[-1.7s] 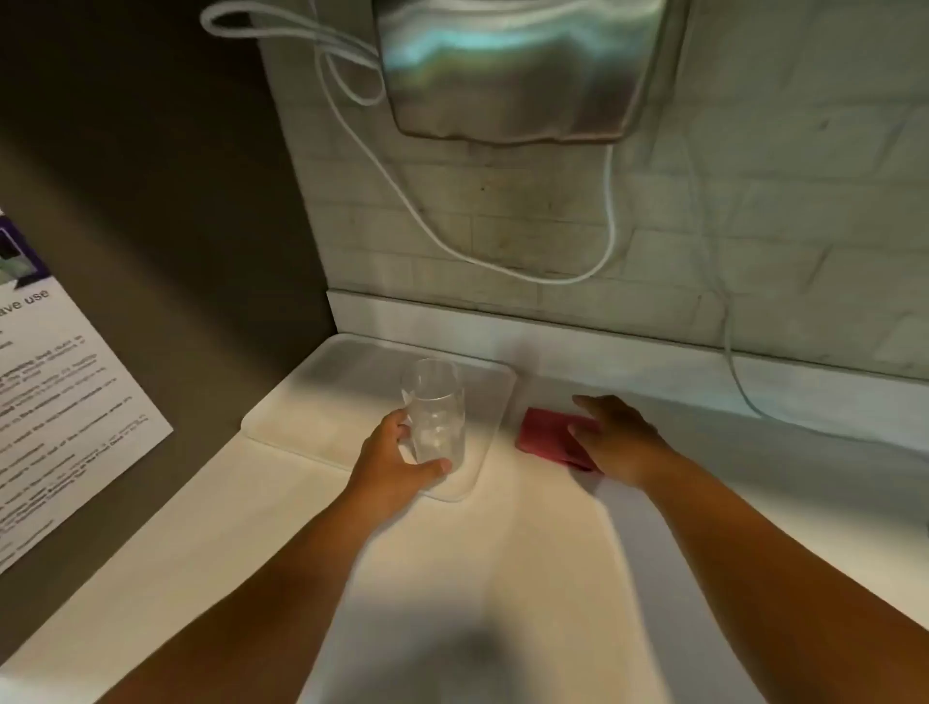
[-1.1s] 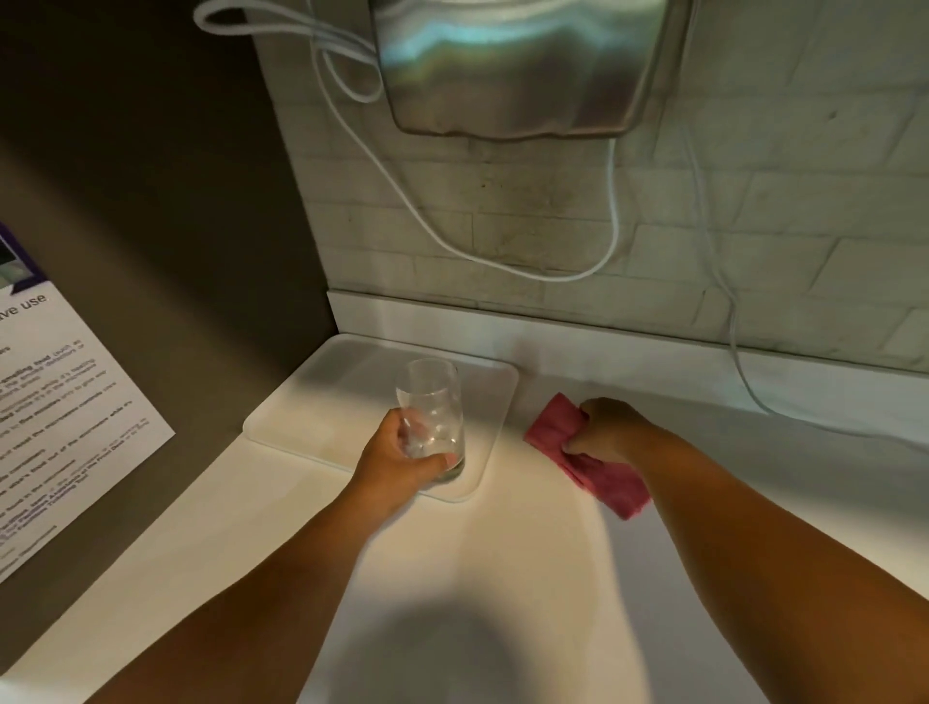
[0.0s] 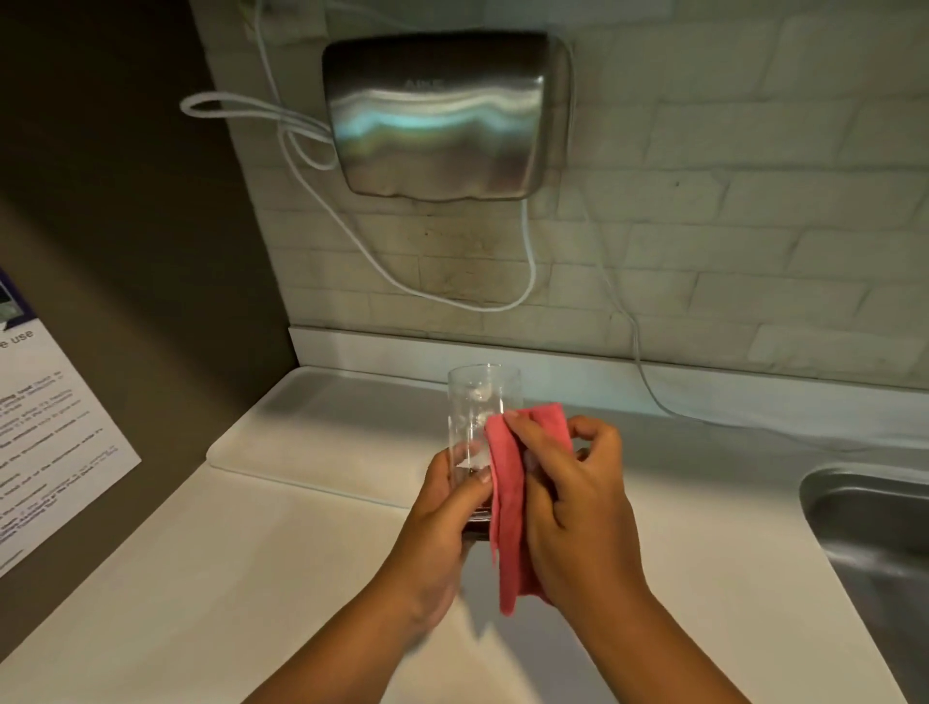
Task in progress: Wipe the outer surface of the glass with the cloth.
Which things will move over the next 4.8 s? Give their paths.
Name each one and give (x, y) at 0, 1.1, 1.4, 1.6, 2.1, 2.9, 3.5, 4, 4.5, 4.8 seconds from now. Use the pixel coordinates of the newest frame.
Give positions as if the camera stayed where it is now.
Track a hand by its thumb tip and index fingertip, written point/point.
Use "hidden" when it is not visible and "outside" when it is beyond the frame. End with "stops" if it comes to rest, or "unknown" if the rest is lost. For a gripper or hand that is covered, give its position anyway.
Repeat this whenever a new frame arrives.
clear drinking glass: (480, 443) (461, 447) (470, 446) (455, 426) (459, 437) (458, 445) (449, 424) (467, 427) (438, 408) (447, 441)
pink cloth: (520, 494) (497, 469) (507, 471) (486, 462) (505, 452) (500, 466) (503, 447) (501, 412) (483, 465) (475, 428)
left hand: (493, 472)/(499, 451) (451, 437)/(486, 458) (458, 432)/(487, 450) (450, 421)/(480, 429) (446, 421)/(469, 438) (431, 428)/(471, 450) (415, 410)/(466, 432) (430, 410)/(489, 436) (430, 386)/(478, 410) (440, 406)/(493, 421)
right hand: (528, 459)/(509, 409) (485, 412)/(486, 347) (494, 413)/(500, 351) (460, 419)/(464, 354) (493, 382)/(498, 331) (484, 394)/(489, 344) (491, 374)/(492, 327) (486, 335)/(495, 285) (470, 401)/(470, 346) (449, 373)/(454, 309)

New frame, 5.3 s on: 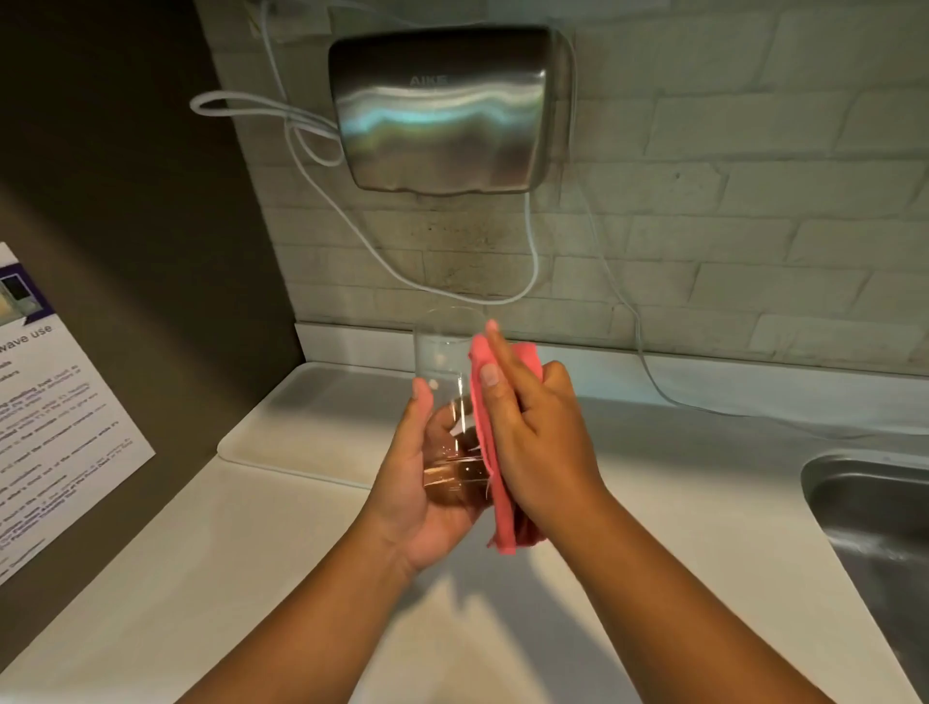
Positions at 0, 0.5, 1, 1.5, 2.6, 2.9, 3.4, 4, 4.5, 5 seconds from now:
clear drinking glass: (451, 399) (464, 411) (471, 427) (483, 438) (452, 409) (476, 428) (465, 431) (460, 420) (477, 437) (443, 414)
pink cloth: (499, 440) (515, 399) (499, 400) (508, 416) (479, 453) (498, 398) (484, 426) (479, 427) (504, 412) (488, 461)
left hand: (438, 383)/(499, 403) (447, 394)/(510, 417) (457, 402)/(513, 421) (483, 403)/(515, 421) (439, 374)/(489, 391) (455, 393)/(498, 397) (443, 387)/(501, 402) (430, 384)/(494, 397) (449, 390)/(505, 413) (423, 369)/(488, 390)
right hand: (487, 367)/(488, 315) (511, 319)/(510, 276) (475, 338)/(491, 274) (492, 352)/(502, 307) (461, 408)/(458, 352) (479, 333)/(482, 279) (451, 380)/(455, 318) (447, 393)/(450, 329) (486, 349)/(491, 303) (468, 416)/(459, 364)

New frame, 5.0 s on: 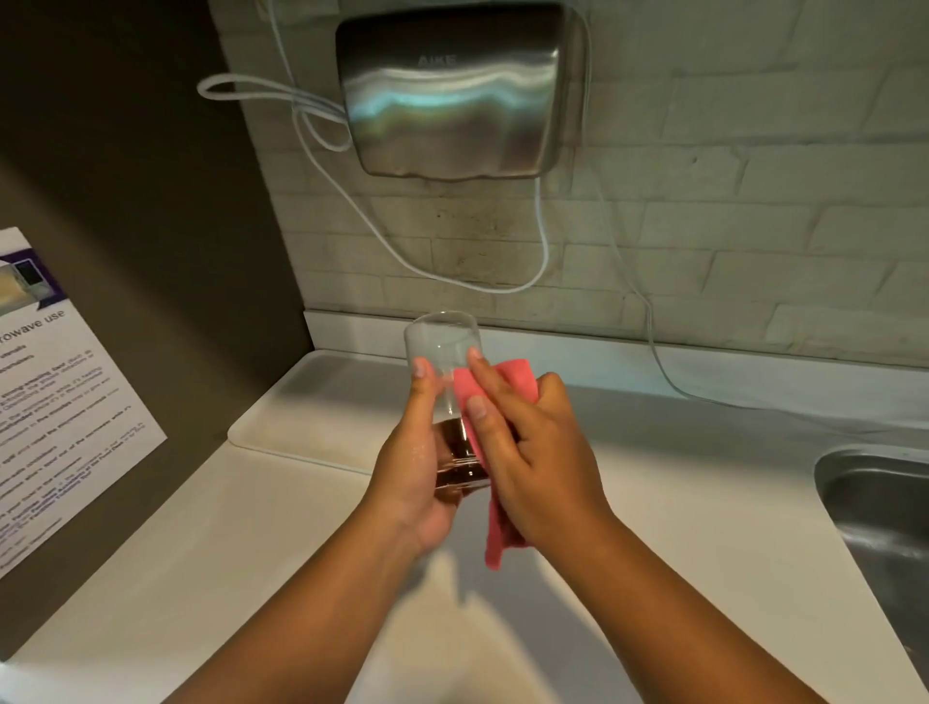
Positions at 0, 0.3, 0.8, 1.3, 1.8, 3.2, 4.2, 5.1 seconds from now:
clear drinking glass: (449, 402) (476, 420) (473, 430) (474, 423) (478, 443) (466, 429) (460, 420) (465, 437)
pink cloth: (493, 450) (513, 391) (487, 404) (488, 394) (490, 384) (477, 380) (496, 395) (480, 374)
left hand: (429, 357)/(494, 379) (447, 375)/(501, 387) (453, 366)/(514, 389) (444, 377)/(514, 395) (452, 377)/(509, 398) (442, 383)/(493, 376) (441, 376)/(479, 364) (444, 390)/(487, 379)
right hand: (474, 404)/(465, 351) (499, 325)/(497, 279) (459, 372)/(457, 313) unknown

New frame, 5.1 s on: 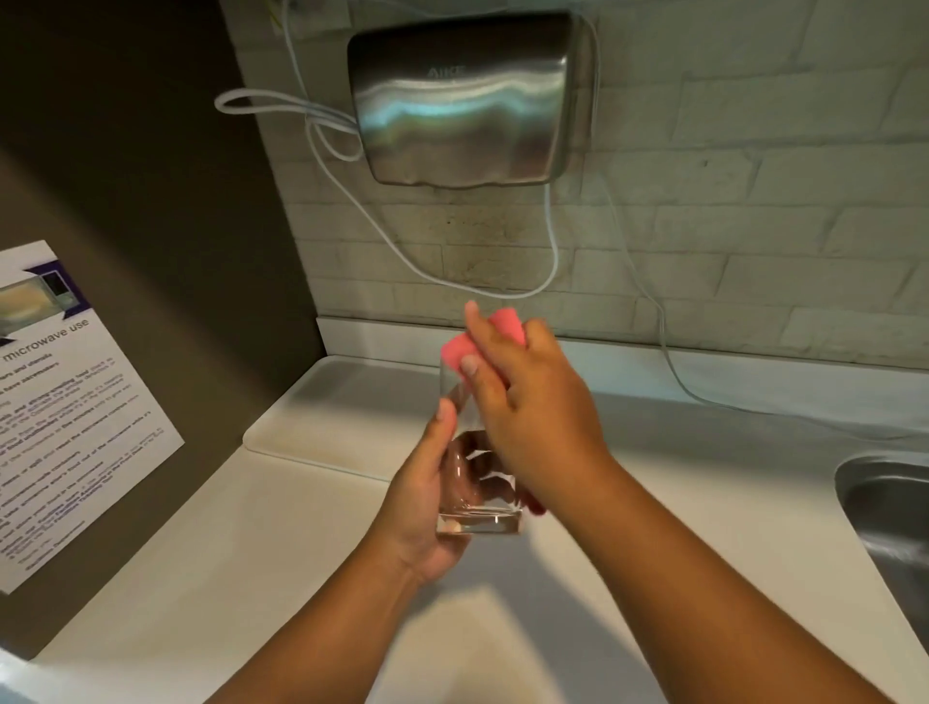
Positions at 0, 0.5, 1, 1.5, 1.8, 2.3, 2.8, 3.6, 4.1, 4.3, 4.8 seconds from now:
clear drinking glass: (476, 443) (454, 411) (495, 424) (464, 418) (467, 426) (457, 412) (488, 429) (485, 430) (444, 396) (470, 406) (458, 416)
pink cloth: (491, 380) (462, 426) (534, 426) (508, 450) (473, 436) (494, 443) (522, 400) (517, 404) (522, 454) (509, 462) (524, 457)
left hand: (454, 396)/(497, 385) (438, 380)/(492, 393) (475, 374)/(504, 387) (438, 380)/(498, 390) (469, 394)/(510, 406) (442, 382)/(490, 387) (469, 395)/(510, 395) (468, 391)/(511, 391) (410, 362)/(459, 377) (436, 368)/(471, 390) (428, 391)/(462, 391)
right hand: (470, 354)/(469, 298) (438, 409)/(434, 346) (533, 345)/(542, 315) (498, 379)/(504, 325) (445, 410)/(439, 348) (478, 378)/(488, 328) (512, 327)/(524, 288) (506, 334)/(523, 288) (528, 372)/(521, 342) (512, 384)/(517, 346) (537, 379)/(540, 341)

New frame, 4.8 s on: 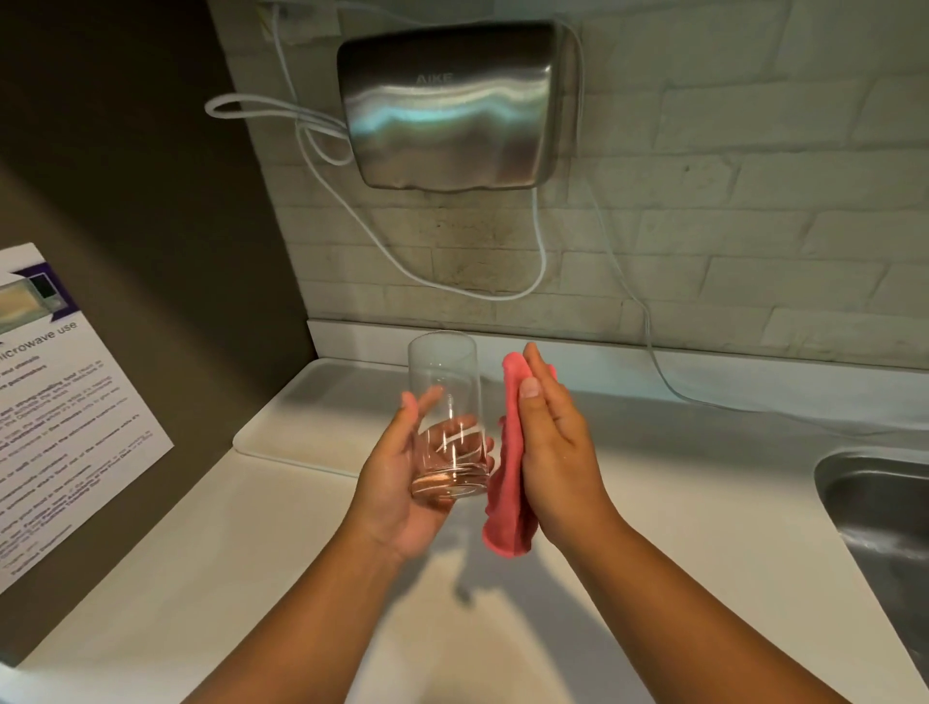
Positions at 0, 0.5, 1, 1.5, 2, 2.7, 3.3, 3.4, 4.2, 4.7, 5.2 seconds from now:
clear drinking glass: (447, 415) (459, 430) (464, 414) (465, 434) (450, 391) (455, 424) (468, 427) (467, 431) (477, 426) (455, 411) (470, 433)
pink cloth: (511, 454) (467, 423) (509, 428) (480, 406) (493, 466) (521, 424) (495, 433) (510, 426) (510, 410) (463, 440) (519, 412)
left hand: (417, 390)/(451, 391) (445, 403)/(471, 395) (437, 395)/(466, 384) (445, 400)/(471, 387) (415, 369)/(451, 364) (446, 407)/(480, 395) (443, 406)/(487, 409) (444, 407)/(484, 415) (451, 404)/(497, 414) (433, 392)/(479, 399) (458, 408)/(493, 401)
right hand: (524, 377)/(527, 341) (449, 397)/(450, 327) (512, 354)/(514, 324) (463, 371)/(480, 304) (499, 394)/(504, 356) (534, 348)/(547, 315) (475, 392)/(485, 369) (494, 373)/(500, 351) (492, 359)/(500, 333) (436, 432)/(436, 401) (514, 344)/(514, 340)

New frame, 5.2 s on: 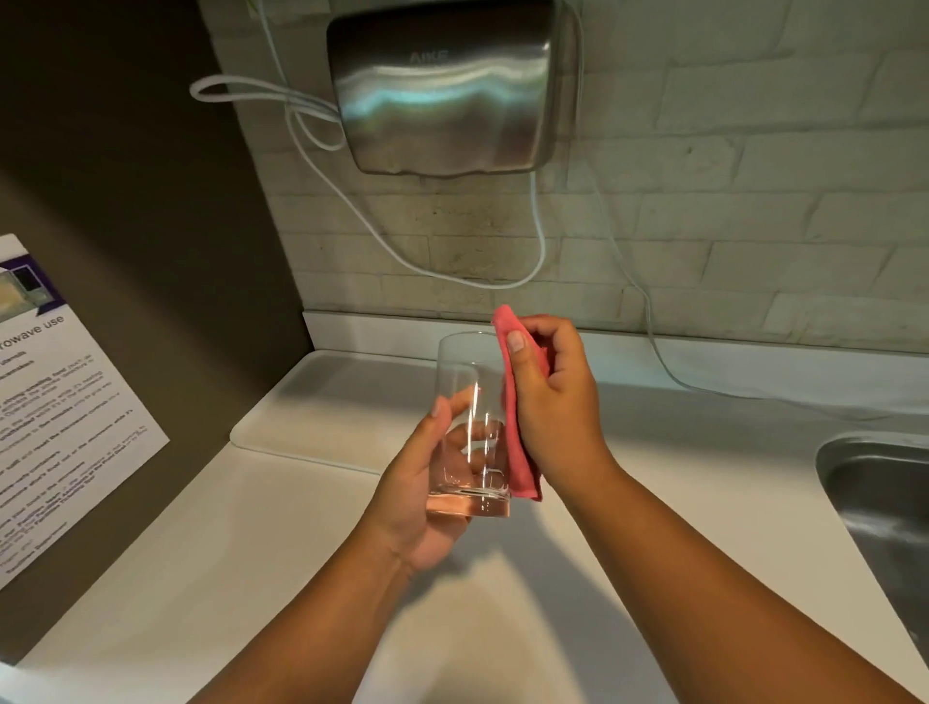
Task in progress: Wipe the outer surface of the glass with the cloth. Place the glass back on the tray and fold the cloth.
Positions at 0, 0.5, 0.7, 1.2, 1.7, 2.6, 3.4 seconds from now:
clear drinking glass: (470, 424) (425, 405) (419, 411) (406, 410) stops
pink cloth: (520, 402) (561, 465) (574, 470) (573, 458) (571, 460) (566, 455) (550, 431)
left hand: (458, 399)/(493, 392) (427, 393)/(429, 381) (429, 411)/(413, 381) (430, 418)/(399, 379) (405, 422)/(374, 407) (515, 400)/(503, 408) (517, 396)/(501, 392)
right hand: (515, 332)/(515, 329) (561, 392)/(564, 394) (574, 397)/(575, 401) (567, 389)/(570, 386) (566, 398)/(566, 390) (621, 445)/(618, 436) (587, 409)/(584, 394)

